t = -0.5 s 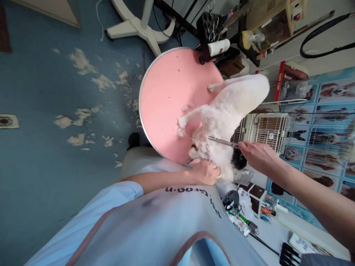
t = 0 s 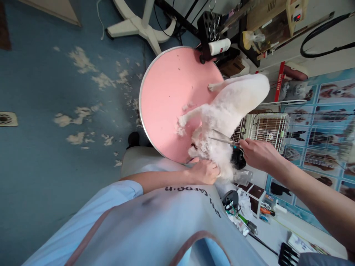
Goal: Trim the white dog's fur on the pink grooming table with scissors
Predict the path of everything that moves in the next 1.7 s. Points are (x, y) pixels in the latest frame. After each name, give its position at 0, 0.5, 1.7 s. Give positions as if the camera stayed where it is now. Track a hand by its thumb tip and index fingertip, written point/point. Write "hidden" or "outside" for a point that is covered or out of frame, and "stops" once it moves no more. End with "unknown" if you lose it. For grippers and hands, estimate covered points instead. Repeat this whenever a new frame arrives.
metal grooming scissors: (231, 142) (223, 151) (225, 145)
right hand: (249, 149)/(245, 150) (245, 158)/(238, 157) (245, 151)/(240, 151)

